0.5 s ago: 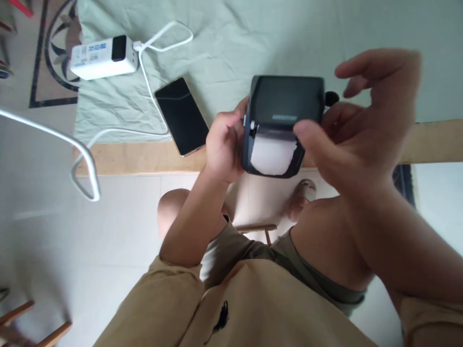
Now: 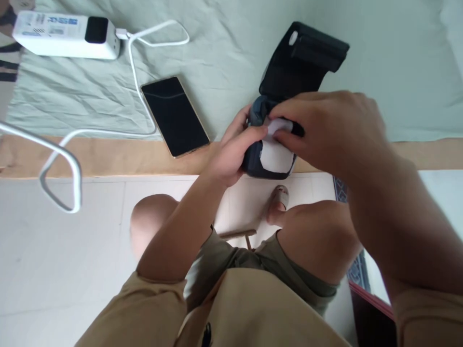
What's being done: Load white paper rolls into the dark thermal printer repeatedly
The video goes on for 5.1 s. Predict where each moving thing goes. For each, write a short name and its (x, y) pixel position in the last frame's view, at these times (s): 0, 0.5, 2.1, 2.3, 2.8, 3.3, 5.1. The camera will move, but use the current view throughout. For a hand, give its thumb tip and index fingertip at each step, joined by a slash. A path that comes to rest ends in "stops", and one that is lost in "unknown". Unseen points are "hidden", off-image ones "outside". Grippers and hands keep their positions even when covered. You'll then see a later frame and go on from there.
dark thermal printer: (269, 140) (273, 136) (275, 137) (273, 140) (278, 134) (283, 135) (283, 137)
white paper roll with narrow core: (279, 135) hidden hidden (348, 120) stops
white paper roll with wide core: (310, 124) (310, 124) (308, 121) (286, 128) (277, 139) hidden (278, 142)
left hand: (264, 129)/(268, 108) (260, 123)/(263, 111) (271, 130)/(269, 108) (271, 129)/(269, 109) (277, 142)/(267, 103) (282, 132)/(273, 103) (286, 154)/(272, 100)

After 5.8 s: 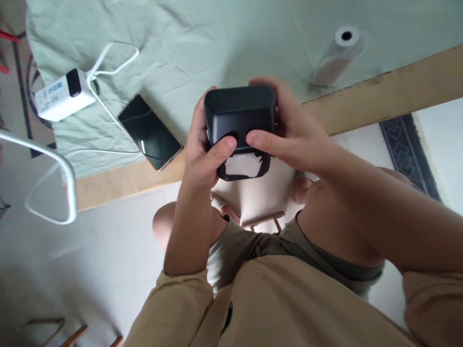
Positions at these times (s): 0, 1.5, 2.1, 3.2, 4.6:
dark thermal printer: (239, 131) (220, 122) (228, 122) (211, 126) (227, 114)
white paper roll with wide core: (243, 164) (221, 145) (229, 109) hidden hidden
left hand: (231, 136)/(218, 89) (171, 102)/(210, 109) (198, 111)/(220, 110) (177, 106)/(210, 116) (201, 98)/(224, 99)

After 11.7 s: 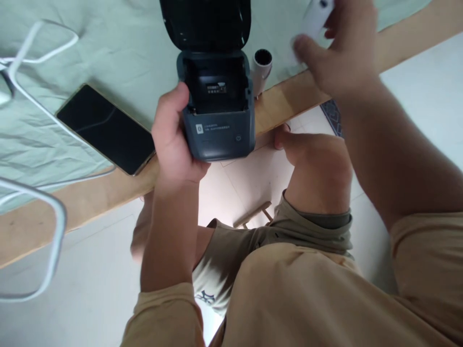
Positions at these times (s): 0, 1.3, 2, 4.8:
dark thermal printer: (216, 104) (207, 94) (199, 106) (218, 85)
white paper roll with wide core: (261, 71) (256, 48) (172, 70) (215, 106)
smartphone: (107, 128) (107, 128) (107, 128) (133, 130)
left hand: (182, 78)/(223, 77) (180, 82)/(184, 70) (172, 89)/(175, 76) (156, 151)/(117, 122)

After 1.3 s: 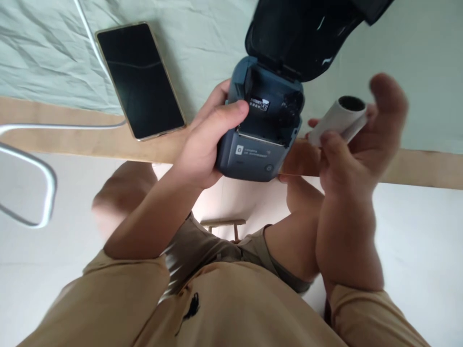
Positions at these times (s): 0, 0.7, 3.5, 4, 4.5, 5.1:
dark thermal printer: (260, 120) (246, 125) (277, 120) stops
white paper roll with wide core: (338, 122) (251, 98) (268, 157) stops
smartphone: (140, 81) (140, 81) (167, 99) (170, 97) (167, 107) (167, 108)
left hand: (244, 96)/(254, 87) (231, 96)/(242, 85) (176, 128)/(156, 81) (174, 126)/(138, 42) (155, 119)/(106, 39) (169, 135)/(132, 67)
right hand: (322, 141)/(373, 86) (270, 122)/(270, 107) (280, 147)/(315, 63) unknown

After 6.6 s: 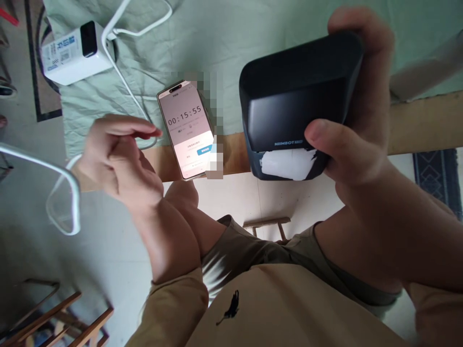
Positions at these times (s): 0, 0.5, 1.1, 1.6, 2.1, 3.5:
left hand: (137, 142)/(160, 129) (170, 158)/(196, 141) (159, 123)/(171, 98) (164, 124)/(178, 102) (182, 151)/(199, 124) (158, 162)/(159, 165)
right hand: (308, 138)/(335, 21) (304, 141)/(336, 23) (303, 140)/(332, 26) (304, 140)/(332, 26) (304, 142)/(333, 27) (304, 139)/(328, 28)

